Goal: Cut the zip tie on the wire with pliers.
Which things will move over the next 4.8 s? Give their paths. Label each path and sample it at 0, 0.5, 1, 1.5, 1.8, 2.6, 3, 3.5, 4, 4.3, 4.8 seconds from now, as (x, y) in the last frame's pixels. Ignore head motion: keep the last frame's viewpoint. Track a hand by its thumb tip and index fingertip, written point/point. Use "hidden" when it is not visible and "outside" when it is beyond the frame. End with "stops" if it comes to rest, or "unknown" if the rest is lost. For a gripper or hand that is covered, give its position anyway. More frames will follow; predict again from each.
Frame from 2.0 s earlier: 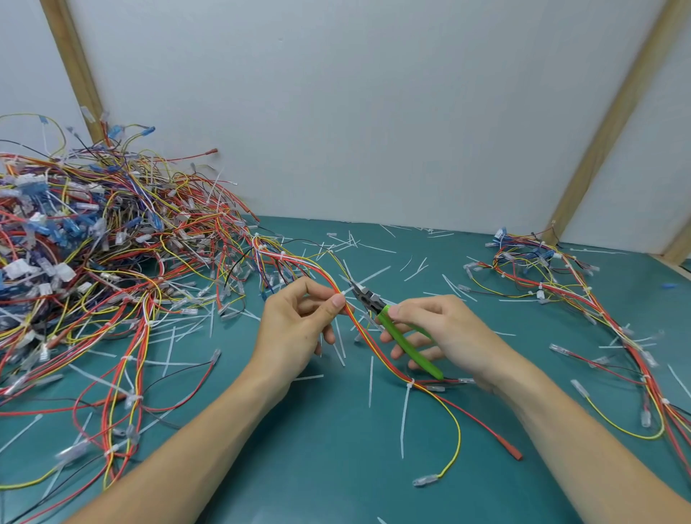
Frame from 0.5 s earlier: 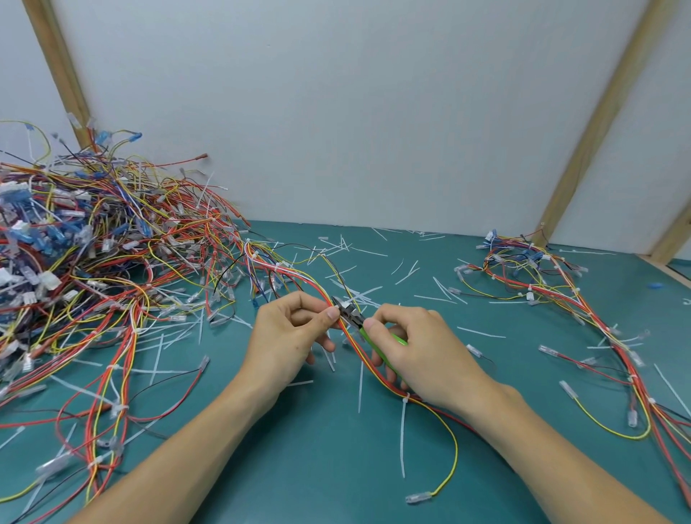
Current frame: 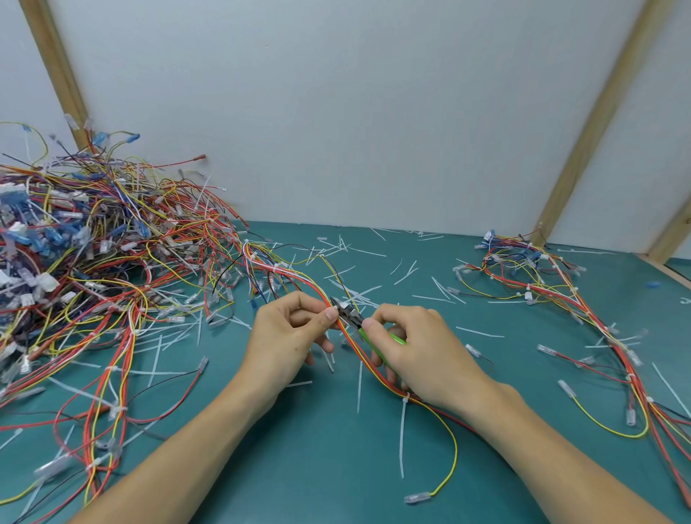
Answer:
green-handled cutting pliers: (367, 334) (367, 334) (365, 332) (364, 332) (356, 318) (380, 298) (402, 302) (379, 318) (388, 302) (388, 306) (405, 298)
red and yellow wire harness: (314, 286) (314, 286) (314, 285) (313, 286) (313, 285) (309, 283) (287, 280) (273, 271) (294, 255) (292, 258) (267, 267)
left hand: (335, 308)/(326, 318) (335, 309)/(326, 320) (335, 310)/(326, 319) (335, 309)/(326, 319) (333, 308)/(326, 314) (330, 303)/(323, 311) (302, 286)/(301, 293) (285, 274)/(278, 281) (342, 312)/(353, 310) (357, 322)/(364, 321) (314, 292)/(312, 297)
right hand: (364, 317)/(371, 342) (363, 318)/(371, 342) (363, 316)/(370, 342) (364, 318)/(369, 335) (365, 317)/(370, 330) (380, 300)/(392, 316) (385, 327)/(387, 318) (356, 347)/(378, 320) (357, 335)/(368, 320) (355, 342)/(355, 329) (405, 281)/(384, 301)

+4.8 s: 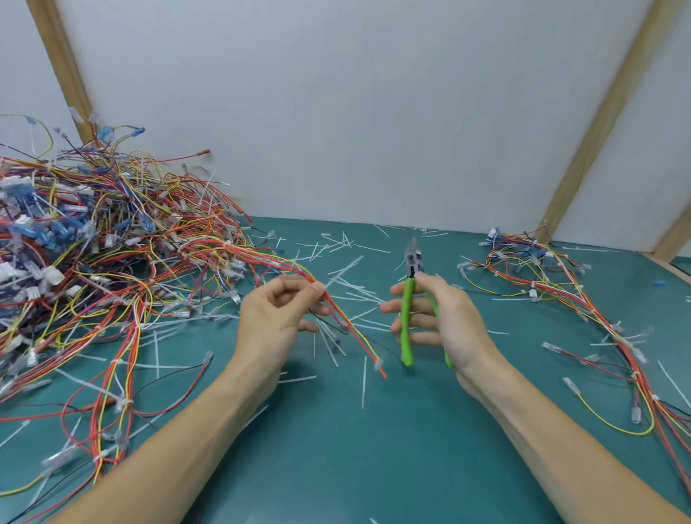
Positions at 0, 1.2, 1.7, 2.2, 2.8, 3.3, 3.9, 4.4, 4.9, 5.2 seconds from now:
green-handled cutting pliers: (410, 294) (381, 327) (379, 330) (379, 333) (378, 333) (377, 331) (376, 331) (367, 317) (385, 324) (388, 296)
red and yellow wire harness: (272, 261) (280, 266) (282, 267) (285, 269) (286, 268) (285, 268) (278, 265) stops
left hand: (319, 287)/(317, 292) (332, 295)/(327, 298) (337, 299)/(330, 302) (341, 302)/(333, 306) (341, 304)/(335, 308) (341, 303)/(334, 305) (334, 296)/(330, 299) stops
right hand: (411, 277)/(389, 297) (378, 310)/(386, 339) (375, 314)/(378, 340) (376, 315)/(380, 345) (379, 319)/(385, 345) (375, 316)/(378, 326) (376, 315)/(375, 333) (373, 317)/(375, 334) (376, 320)/(384, 331) (391, 298)/(395, 319)

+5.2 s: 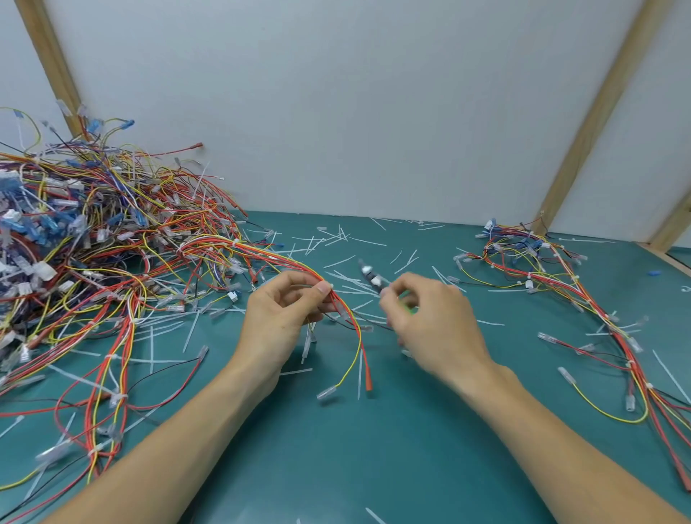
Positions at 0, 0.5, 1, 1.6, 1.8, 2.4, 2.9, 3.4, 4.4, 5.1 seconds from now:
green-handled cutting pliers: (383, 288) (410, 290) (397, 295) (419, 286) (413, 288) (384, 300) (384, 304) (385, 300) (388, 309) (382, 321)
red and yellow wire harness: (271, 256) (275, 262) (296, 263) (310, 280) (311, 281) (320, 317) (315, 331) (332, 362) (310, 352) (304, 358)
left hand: (327, 285)/(323, 290) (331, 293)/(334, 289) (318, 277)/(325, 284) (288, 262)/(295, 276) (290, 263)/(296, 277) (373, 355)/(379, 388) (303, 269)/(307, 267) (332, 307)/(334, 309) (296, 272)/(307, 278) (304, 279)/(315, 289)
right hand: (385, 290)/(390, 311) (395, 291)/(395, 296) (373, 308)/(387, 311) (418, 302)/(413, 283) (411, 302)/(407, 279) (367, 311)/(377, 305) (362, 325)/(365, 320) (375, 314)/(378, 308) (360, 321)/(378, 317) (383, 333)/(377, 323)

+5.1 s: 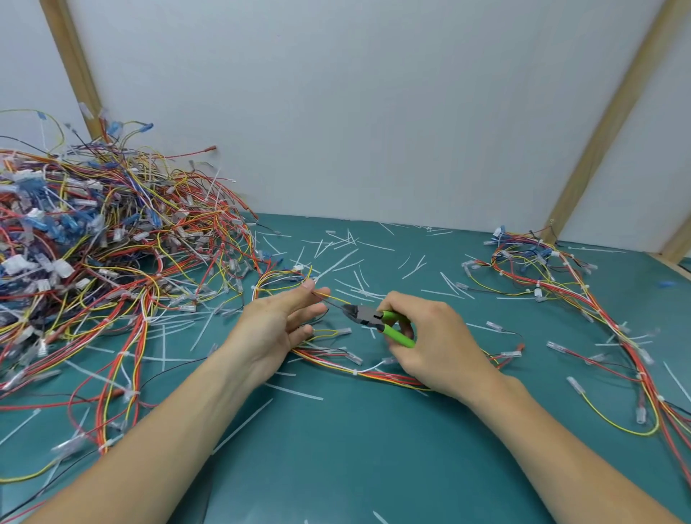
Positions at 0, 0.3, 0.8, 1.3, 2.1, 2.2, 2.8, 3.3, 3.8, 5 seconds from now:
green-handled cutting pliers: (391, 325) (392, 321) (413, 306) (417, 286) (370, 321) (369, 322) (370, 324) (370, 324) (370, 326) (371, 319)
left hand: (315, 281)/(325, 292) (308, 280)/(315, 279) (336, 290)/(337, 298) (327, 290)/(330, 297) (324, 287)/(319, 284) (325, 288)/(320, 285) (327, 287)/(320, 287) (327, 289)/(326, 295) (328, 291)/(327, 298) (334, 293)/(330, 301)
right hand: (392, 337)/(386, 328) (386, 333)/(387, 322) (401, 276)/(396, 299) (427, 282)/(393, 298) (383, 304)/(369, 332) (381, 305)/(368, 333) (378, 308)/(368, 337) (381, 313)/(369, 332) (375, 315)/(381, 344) (375, 308)/(394, 336)

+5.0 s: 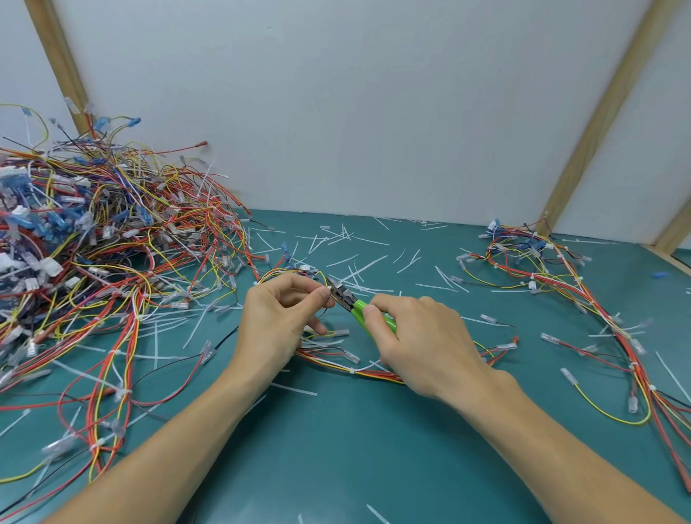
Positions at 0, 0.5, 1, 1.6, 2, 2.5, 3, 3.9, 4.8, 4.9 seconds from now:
green-handled cutting pliers: (364, 313) (362, 309) (406, 304) (448, 298) stops
red and yellow wire harness: (311, 359) (310, 358) (309, 358) (315, 359) (413, 269) (400, 283) (393, 298) (396, 285) (348, 299) (344, 299)
left hand: (327, 288)/(323, 296) (327, 287)/(316, 289) (321, 285)/(310, 277) (330, 300)/(327, 295) (237, 277)/(252, 241) (302, 296)/(313, 289) (342, 290)/(331, 253) (287, 264)/(301, 271) (328, 265)/(340, 301) (328, 264)/(334, 308)
right hand: (368, 303)/(388, 330) (367, 303)/(377, 322) (402, 301)/(423, 290) (323, 361)/(325, 352) (448, 284)/(449, 290) (451, 284)/(446, 260) (368, 296)/(361, 302) (391, 290)/(384, 306) (360, 302)/(350, 292) (358, 304)/(345, 291)

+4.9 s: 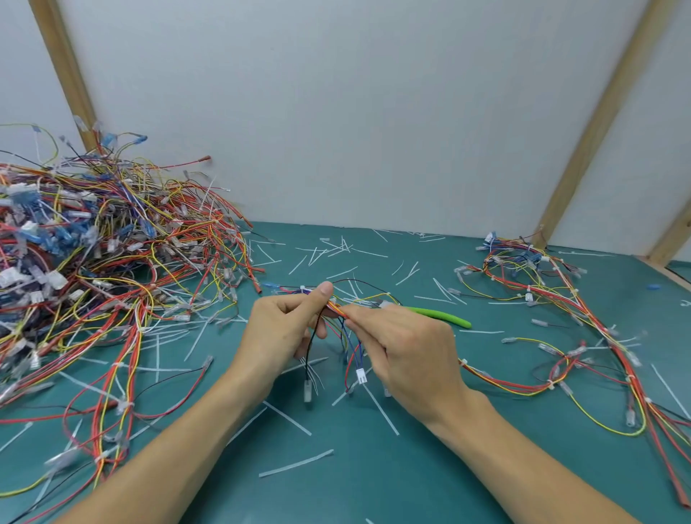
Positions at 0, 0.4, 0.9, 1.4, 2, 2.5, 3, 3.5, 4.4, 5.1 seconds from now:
red and yellow wire harness: (343, 312) (351, 316) (362, 306) (363, 305) (395, 287) (345, 305) (325, 301) (316, 295) (259, 271) (367, 337)
left hand: (328, 278)/(333, 321) (319, 287)/(332, 307) (293, 280)/(309, 286) (285, 275)/(305, 281) (306, 283)/(306, 293) (326, 285)/(328, 311) (277, 270)/(287, 290) (313, 272)/(325, 311) (249, 247)/(266, 270) (374, 360)/(349, 386)
right hand: (357, 317)/(344, 304) (355, 322)/(355, 304) (367, 313)/(369, 299) (370, 307)/(372, 323) (397, 291)/(382, 309) (356, 322)/(344, 301) (360, 317)/(372, 327) (365, 316)/(346, 289) (458, 291)/(431, 287) (368, 293)/(339, 327)

